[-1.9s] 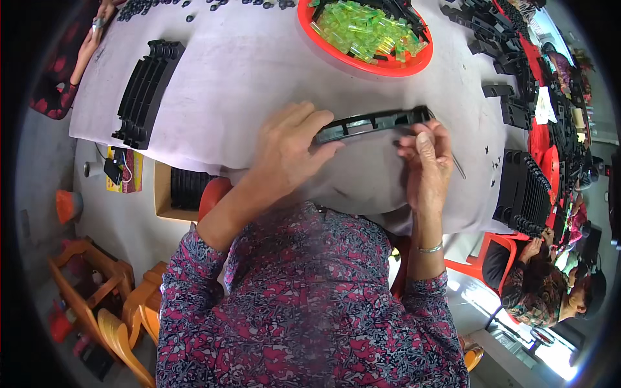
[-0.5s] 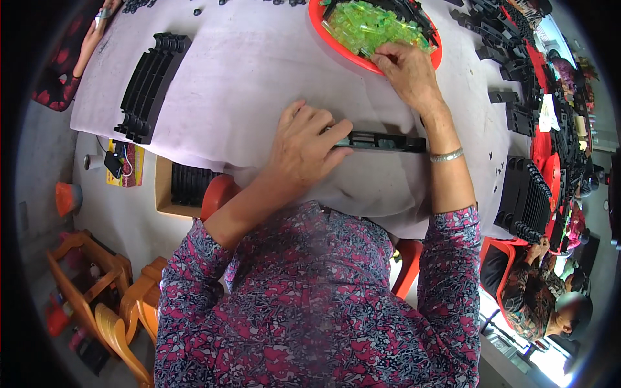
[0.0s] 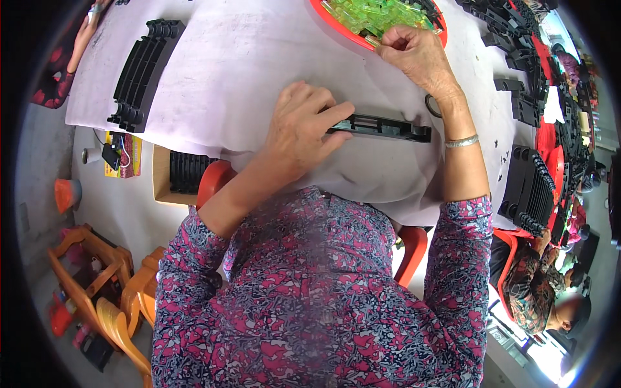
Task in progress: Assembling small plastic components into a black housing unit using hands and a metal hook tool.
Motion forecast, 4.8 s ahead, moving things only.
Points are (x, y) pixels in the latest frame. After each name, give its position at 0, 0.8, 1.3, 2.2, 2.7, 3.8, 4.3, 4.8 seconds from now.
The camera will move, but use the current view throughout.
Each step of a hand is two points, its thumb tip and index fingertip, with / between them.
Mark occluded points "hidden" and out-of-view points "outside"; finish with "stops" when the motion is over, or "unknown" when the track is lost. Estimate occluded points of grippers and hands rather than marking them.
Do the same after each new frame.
green level vial: (374, 42) (369, 129) stops
metal tool with ring handle: (437, 112) (437, 112) (437, 112) (437, 112) (437, 112) (437, 112) (446, 113) (447, 122)
left hand: (343, 135)/(348, 110) (347, 139)/(352, 114) (349, 141)/(352, 114) (357, 124)/(359, 115) (357, 122)/(357, 112) (334, 142)/(343, 112) stops
right hand: (383, 48)/(388, 51) (390, 138)/(388, 130) (380, 130)/(384, 127) (387, 129)/(392, 121) (379, 146)/(375, 127) (426, 127)/(432, 119) (448, 121)/(452, 103) (447, 127)/(446, 121)

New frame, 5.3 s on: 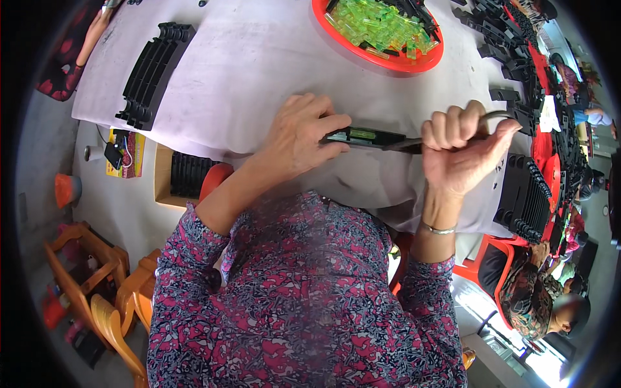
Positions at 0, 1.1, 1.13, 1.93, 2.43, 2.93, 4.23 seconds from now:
metal tool with ring handle: (451, 134) (419, 121) (419, 124) (431, 125) (431, 127) (450, 121) (454, 131)
left hand: (343, 149)/(347, 123) (342, 147)/(347, 122) (342, 147)/(348, 122) (342, 147)/(348, 124) (342, 147)/(347, 123) (343, 148)/(346, 115) (311, 84)/(294, 120)
right hand: (514, 121)/(467, 134) (451, 108)/(430, 120) (452, 109)/(429, 119) (472, 108)/(452, 117) (481, 110)/(450, 119) (444, 105)/(448, 124) (420, 62)/(421, 63)

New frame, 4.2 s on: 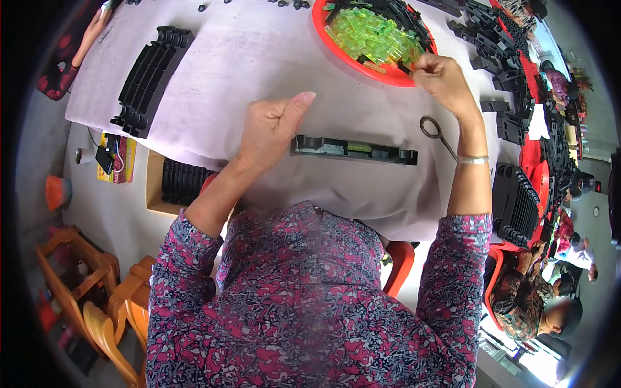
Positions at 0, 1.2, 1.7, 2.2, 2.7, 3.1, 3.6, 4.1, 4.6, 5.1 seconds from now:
black plastic level housing: (357, 150) (362, 148) (357, 150) (368, 152) (374, 149) (373, 152) (372, 149) (377, 150) (373, 148) (369, 147)
small black plastic cover: (405, 69) (367, 143) (362, 147) (373, 150) (380, 147) (383, 149) (379, 147) (382, 148) (377, 147) (370, 145)
left hand: (308, 97)/(290, 133) (354, 146)/(353, 138) (342, 161)/(345, 137) (353, 163)/(353, 148) (362, 159)/(368, 141) (357, 159)/(366, 145) (351, 159)/(362, 151) stops
right hand: (413, 75)/(414, 77) (377, 136)/(373, 144) (378, 141)/(380, 157) (387, 149)/(386, 165) (396, 144)/(398, 162) (396, 144)/(399, 158) (395, 144)/(395, 157) (391, 148)/(390, 151) (381, 166)/(382, 150) (380, 163)/(373, 149)

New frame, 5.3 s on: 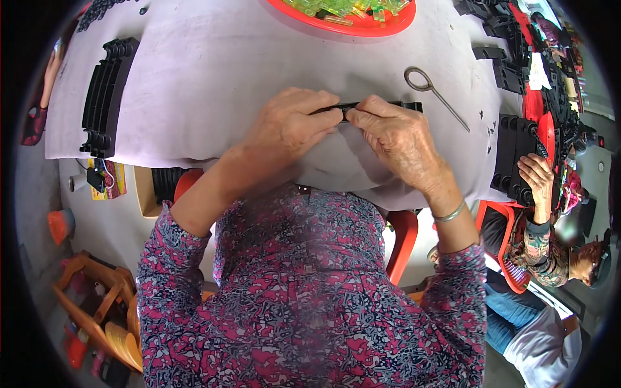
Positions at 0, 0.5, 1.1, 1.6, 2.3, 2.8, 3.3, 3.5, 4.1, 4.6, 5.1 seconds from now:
black plastic level housing: (347, 111) (341, 113) (342, 108) (341, 111) (360, 114) (365, 113) (371, 113) stops
metal tool with ring handle: (439, 97) (439, 97) (439, 97) (439, 97) (430, 90) (435, 97) (477, 100) (454, 97) (428, 98) (428, 89) (439, 90)
small black plastic cover: (347, 109) (341, 112) (342, 105) (341, 109) (361, 112) (365, 112) hidden hidden hidden hidden hidden
left hand: (327, 130)/(338, 116) (323, 135)/(335, 118) (324, 130)/(335, 114) (322, 133)/(334, 115) (345, 120)/(352, 104) (355, 111)/(358, 102) (357, 110)/(366, 102) (363, 112)/(370, 102) (358, 115)/(358, 103) (364, 115)/(366, 104) (366, 113)/(370, 102)
right hand: (366, 128)/(352, 114) (357, 134)/(354, 127) (369, 123)/(352, 113) (361, 128)/(350, 121) (423, 85)/(433, 71) (420, 92)/(431, 95) (520, 72)/(491, 102) (489, 61)/(462, 95) (424, 68)/(420, 101) (439, 52)/(427, 94) (453, 58)/(437, 96)

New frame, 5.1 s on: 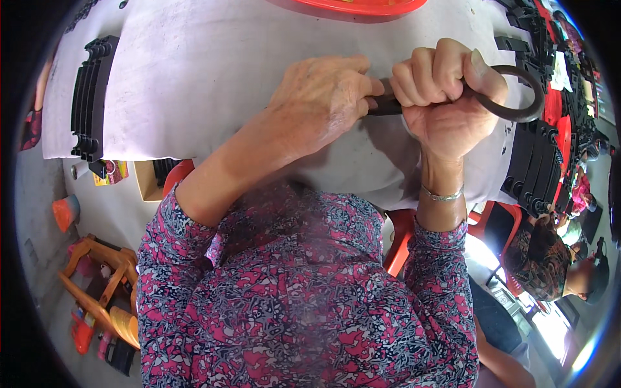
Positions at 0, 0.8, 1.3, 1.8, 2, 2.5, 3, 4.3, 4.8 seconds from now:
black plastic level housing: (377, 105) (380, 106) (360, 108) (360, 105) (363, 104) (372, 104) (363, 104) (342, 107) (342, 106)
metal tool with ring handle: (456, 89) (490, 110) (467, 97) (461, 94) (461, 94) (457, 95) (449, 90) (457, 86) (457, 86)
left hand: (368, 103)/(374, 91) (363, 103)/(370, 87) (358, 126)/(363, 94) (339, 123)/(359, 109) (334, 124)/(359, 111) (339, 125)/(358, 112) (335, 116)/(355, 110) (311, 123)/(312, 94) (314, 123)/(314, 95)
right hand: (478, 52)/(453, 96) (528, 82)/(490, 114) (505, 78)/(473, 104) (498, 77)/(467, 103) (497, 77)/(466, 103) (492, 75)/(461, 99) (480, 65)/(449, 95) (361, 130)/(370, 100) (366, 126)/(373, 99)

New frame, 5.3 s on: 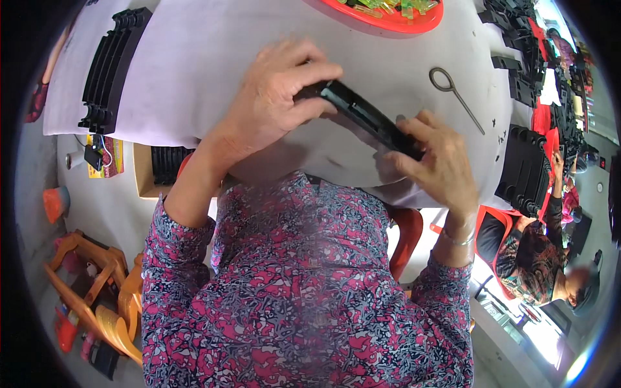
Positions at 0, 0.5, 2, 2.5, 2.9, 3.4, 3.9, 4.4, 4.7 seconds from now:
black plastic level housing: (363, 113) (349, 131) (342, 105) (144, 56) (106, 72) (98, 71) hidden hidden hidden
small black plastic cover: (365, 113) (352, 127) hidden hidden hidden hidden hidden hidden hidden
left hand: (322, 107)/(333, 73) (344, 125)/(352, 65) (340, 127)/(332, 88) (158, 69)/(143, 51) (113, 77)/(102, 67) (267, 21)/(260, 4) (347, 77)/(349, 68) (343, 81)/(344, 75) (346, 82)/(348, 75)
right hand: (391, 154)/(399, 126) (369, 133)/(364, 109) (388, 117)/(388, 94) (375, 113)/(373, 109) (370, 117)/(369, 112) (366, 117)/(365, 113) (360, 120)/(361, 112) (437, 88)/(443, 78) (505, 65)/(522, 77)

